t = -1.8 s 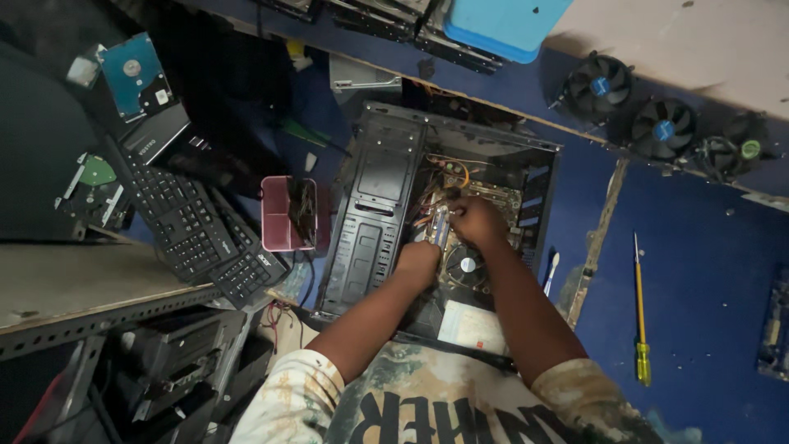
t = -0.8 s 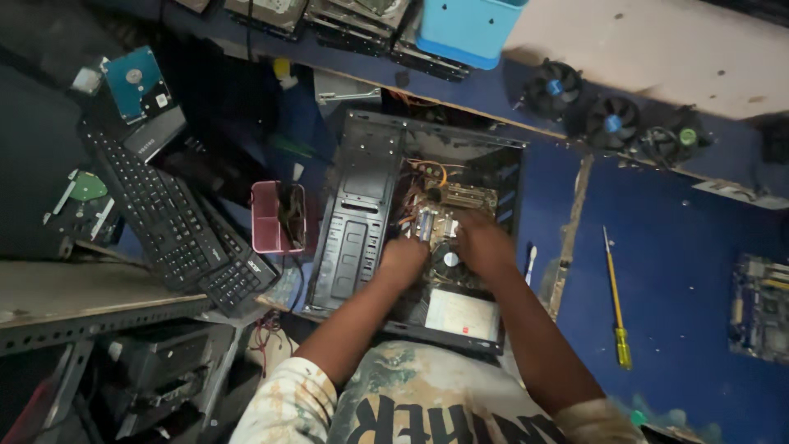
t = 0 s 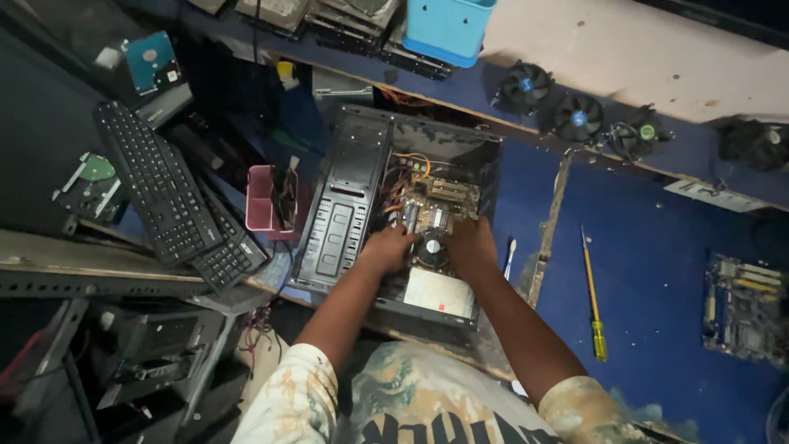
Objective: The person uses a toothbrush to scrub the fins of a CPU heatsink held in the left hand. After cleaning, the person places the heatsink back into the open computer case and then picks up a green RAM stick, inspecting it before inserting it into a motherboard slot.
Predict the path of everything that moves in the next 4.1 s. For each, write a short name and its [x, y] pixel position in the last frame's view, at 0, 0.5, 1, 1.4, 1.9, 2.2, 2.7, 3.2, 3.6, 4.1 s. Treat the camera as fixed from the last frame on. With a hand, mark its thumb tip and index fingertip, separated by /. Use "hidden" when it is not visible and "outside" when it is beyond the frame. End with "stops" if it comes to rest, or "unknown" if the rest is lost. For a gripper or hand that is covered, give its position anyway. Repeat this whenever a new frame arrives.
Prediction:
right hand: [452, 257]/[451, 245] [452, 250]/[448, 246] [451, 246]/[447, 237] [454, 248]/[446, 241] [453, 251]/[446, 245] [454, 248]/[447, 235] [455, 253]/[447, 246] [455, 256]/[460, 253] [458, 230]/[459, 228] [457, 232]/[459, 231]

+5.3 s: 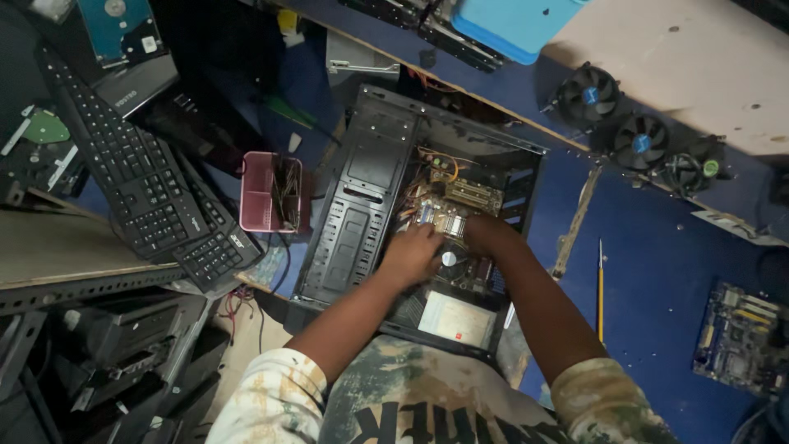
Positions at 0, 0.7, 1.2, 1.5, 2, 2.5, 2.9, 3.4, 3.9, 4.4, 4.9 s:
left hand: [436, 261]/[440, 245] [441, 267]/[447, 264] [436, 273]/[444, 266] [439, 270]/[442, 267] [442, 284]/[447, 273] [438, 286]/[444, 269] [444, 284]/[461, 270] [438, 258]/[439, 249] [433, 247]/[436, 237] stops
right hand: [475, 247]/[473, 241] [464, 249]/[468, 243] [470, 252]/[473, 248] [480, 260]/[478, 249] [469, 252]/[467, 246] [471, 256]/[474, 249] [475, 248]/[474, 241] [452, 219]/[454, 216] [450, 218]/[451, 215] [451, 205]/[457, 212] [452, 221]/[456, 215]

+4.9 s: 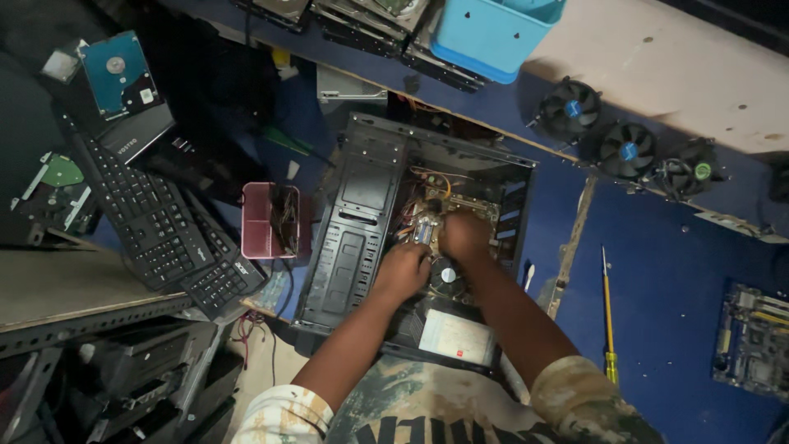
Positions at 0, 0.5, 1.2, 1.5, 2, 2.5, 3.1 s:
left hand: [427, 260]/[427, 252] [426, 260]/[427, 254] [426, 260]/[426, 252] [425, 258]/[424, 248] [421, 259]/[423, 246] [417, 261]/[419, 245] [410, 274]/[422, 255]
right hand: [448, 234]/[451, 228] [436, 232]/[438, 229] [443, 213]/[447, 210] [461, 226]/[461, 219] [479, 267]/[476, 254] [498, 261]/[497, 250] [496, 260]/[494, 250]

